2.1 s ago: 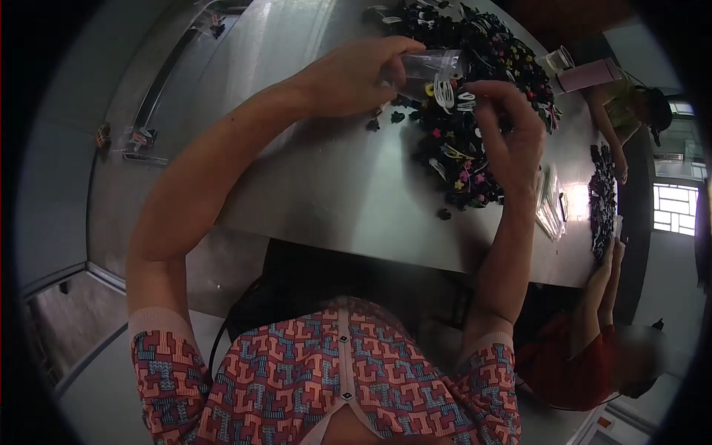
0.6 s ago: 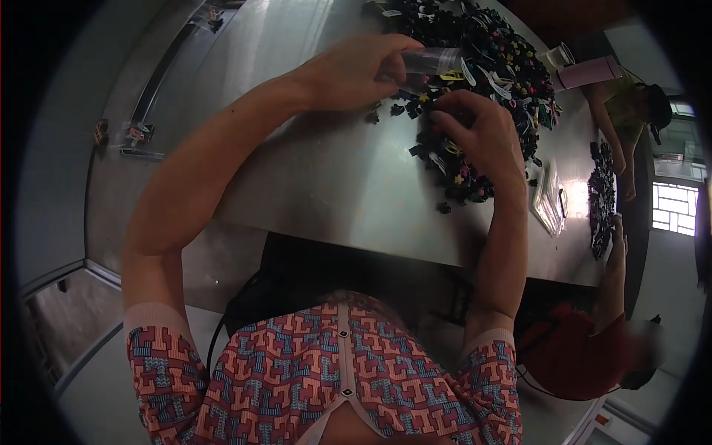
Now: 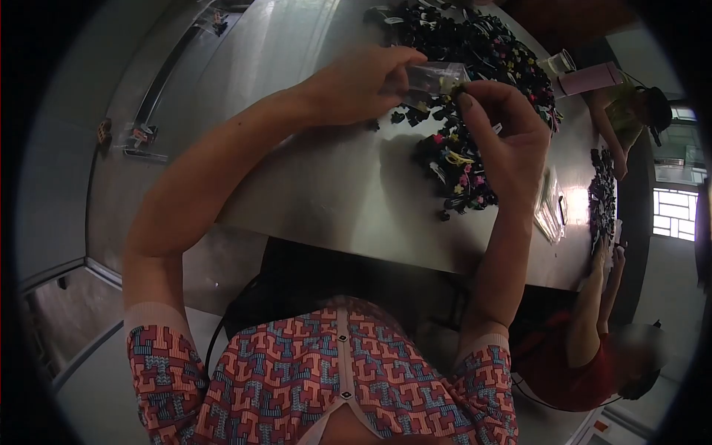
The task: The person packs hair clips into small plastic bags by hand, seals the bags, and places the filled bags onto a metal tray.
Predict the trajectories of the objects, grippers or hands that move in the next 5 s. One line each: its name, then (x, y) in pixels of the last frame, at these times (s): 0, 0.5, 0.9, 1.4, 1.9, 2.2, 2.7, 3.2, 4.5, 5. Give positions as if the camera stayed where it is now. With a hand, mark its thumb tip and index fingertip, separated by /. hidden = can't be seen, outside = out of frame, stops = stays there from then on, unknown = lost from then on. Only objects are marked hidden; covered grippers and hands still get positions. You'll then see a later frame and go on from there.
clear plastic bag: (432, 82) (432, 74) (430, 69) (428, 71) (429, 71) (430, 73) (435, 84) (432, 61) stops
yellow snap hair clip: (447, 83) (447, 83) (447, 83) (447, 83) (447, 83) (447, 83) (447, 83) (447, 83) (449, 86) (480, 79)
right hand: (463, 101)/(466, 91) (462, 99)/(468, 91) (432, 121)/(439, 108) (451, 119)/(452, 109) (442, 120)/(445, 110) (449, 117)/(450, 108) (439, 94)/(446, 81) (475, 89)/(479, 83) (466, 94)/(462, 81) (485, 87)/(486, 76)

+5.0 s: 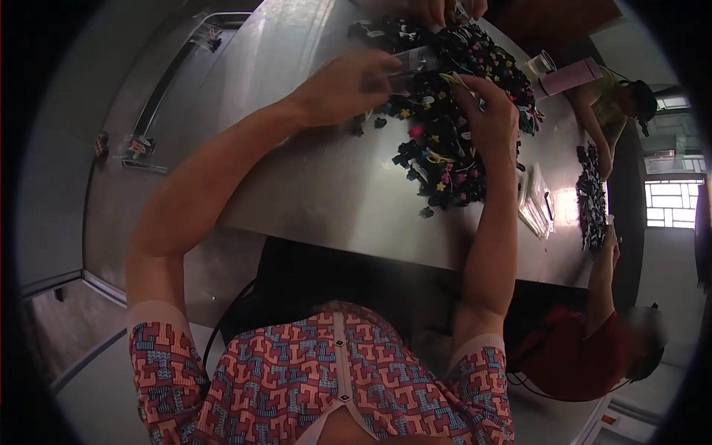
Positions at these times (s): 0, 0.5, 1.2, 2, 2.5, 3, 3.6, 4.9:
clear plastic bag: (409, 68) (408, 80) (411, 67) (392, 94) (352, 39) (301, 14) (146, 121) (143, 149)
yellow snap hair clip: (452, 80) (412, 84) (410, 87) (387, 101) (346, 45) (300, 27) (150, 119) hidden
left hand: (378, 96)/(396, 64) (379, 101)/(394, 66) (398, 115)/(411, 80) (402, 88)/(408, 65) (330, 24)/(331, 18) (255, 16)/(255, 13) (142, 105)/(141, 106) (163, 56)/(152, 41)
right hand: (460, 89)/(460, 79) (434, 99)/(434, 83) (467, 80)/(468, 68) (424, 92)/(419, 85) (414, 97)/(409, 90) (406, 103)/(402, 96) (407, 109)/(400, 102) (428, 104)/(426, 95)

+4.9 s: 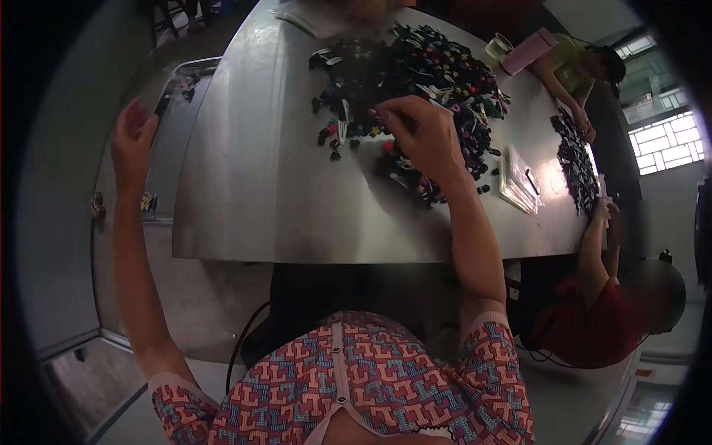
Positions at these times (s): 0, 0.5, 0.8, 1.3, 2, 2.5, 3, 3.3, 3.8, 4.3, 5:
clear plastic bag: hidden hidden hidden hidden hidden (512, 175) (543, 169) (402, 81) (357, 98) (373, 107) (380, 114)
left hand: (147, 116)/(134, 104) (319, 88)/(317, 63) (306, 87)/(307, 67) (307, 86)/(306, 68) (311, 90)/(312, 73) (311, 91)/(313, 75) (313, 89)/(314, 73) (357, 67)/(371, 108) (345, 105)/(349, 92) (362, 125)/(360, 94) (367, 130)/(366, 110)
right hand: (389, 118)/(386, 110) (515, 152)/(525, 150) (517, 164)/(520, 162) (523, 168)/(521, 162) (522, 166)/(518, 169) (525, 169)/(526, 165) (552, 160)/(543, 153) (413, 115)/(413, 105) (379, 142)/(377, 123) (383, 127)/(384, 100) (394, 125)/(397, 102)

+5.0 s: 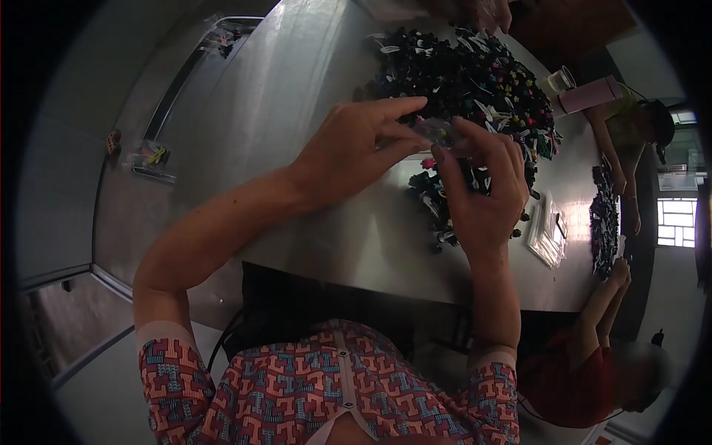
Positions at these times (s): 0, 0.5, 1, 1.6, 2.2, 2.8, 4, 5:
clear plastic bag: (435, 132) (428, 142) (429, 123) (421, 142) (427, 146) (429, 163) (396, 87) (398, 92)
left hand: (415, 147)/(419, 121) (411, 151)/(423, 100) (415, 151)/(429, 70) (394, 164)/(436, 104) (396, 175)/(431, 120) (392, 195)/(432, 146) (377, 124)/(395, 62) (373, 124)/(387, 66)
right hand: (447, 150)/(460, 124) (444, 162)/(447, 153) (455, 152)/(450, 138) (425, 177)/(416, 164) (415, 178)/(408, 145) (415, 190)/(396, 168) (466, 121)/(459, 106) (443, 132)/(442, 119)

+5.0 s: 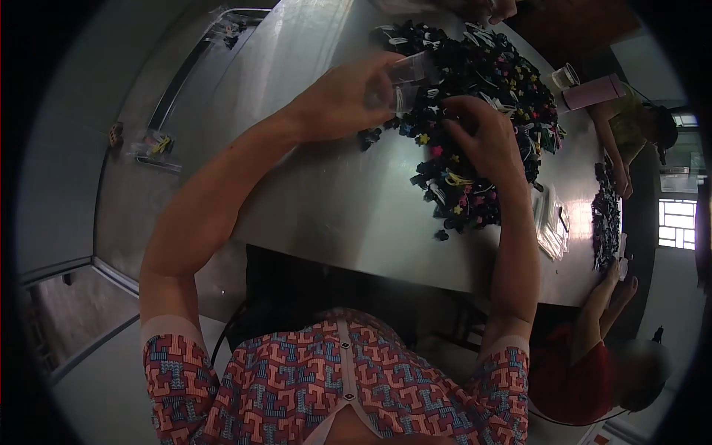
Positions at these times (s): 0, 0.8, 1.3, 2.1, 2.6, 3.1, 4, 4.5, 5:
clear plastic bag: (408, 81) (408, 82) (409, 82) (408, 85) (418, 103) (414, 85) (396, 55) stops
left hand: (383, 112)/(398, 56) (384, 113)/(398, 56) (388, 114)/(401, 63) (387, 114)/(402, 62) (397, 121)/(414, 73) (393, 111)/(405, 58) (389, 92)/(386, 40) stops
right hand: (451, 121)/(450, 109) (455, 122)/(454, 110) (458, 124)/(457, 114) (460, 120)/(457, 109) (437, 110)/(438, 100) (463, 99)/(463, 83) (430, 119)/(425, 101) (435, 112)/(438, 101) (406, 112)/(413, 106)

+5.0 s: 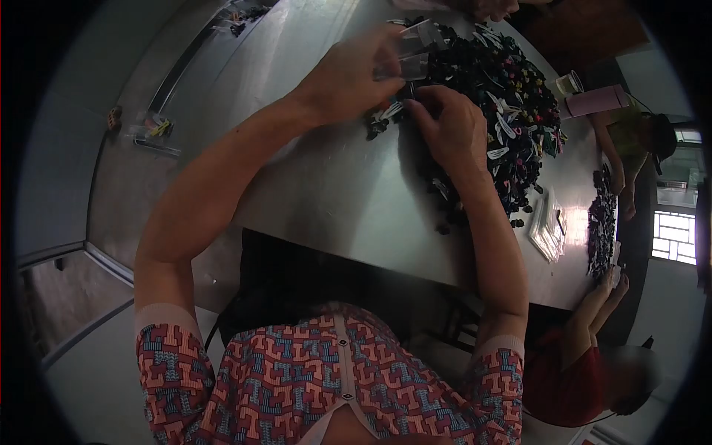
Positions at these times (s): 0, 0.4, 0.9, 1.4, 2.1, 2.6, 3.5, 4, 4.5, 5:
clear plastic bag: (408, 51) (409, 51) (409, 55) (429, 86) (400, 45) (402, 46) (402, 63) (425, 91) (422, 90) (419, 96)
white snap hair clip: (411, 93) (407, 96) (435, 84) (426, 89) hidden hidden hidden hidden hidden hidden
white snap hair clip: (389, 111) (389, 111) (389, 111) (389, 111) (389, 111) (386, 117) (513, 122) (449, 96) (441, 88) hidden
left hand: (398, 84)/(398, 34) (395, 83)/(399, 35) (393, 82)/(400, 32) (403, 105)/(430, 55) (401, 83)/(407, 37) (400, 78)/(405, 38) (402, 93)/(411, 51) (410, 117)/(426, 67) (416, 123)/(428, 75) (419, 135)/(424, 90)
right hand: (415, 104)/(422, 100) (418, 107)/(425, 103) (446, 100)/(452, 95) (445, 102)/(449, 91) (440, 94)/(440, 85) (406, 116)/(404, 106) (514, 127)/(519, 124) (451, 107)/(457, 96) (452, 101)/(451, 75) (438, 105)/(432, 92)

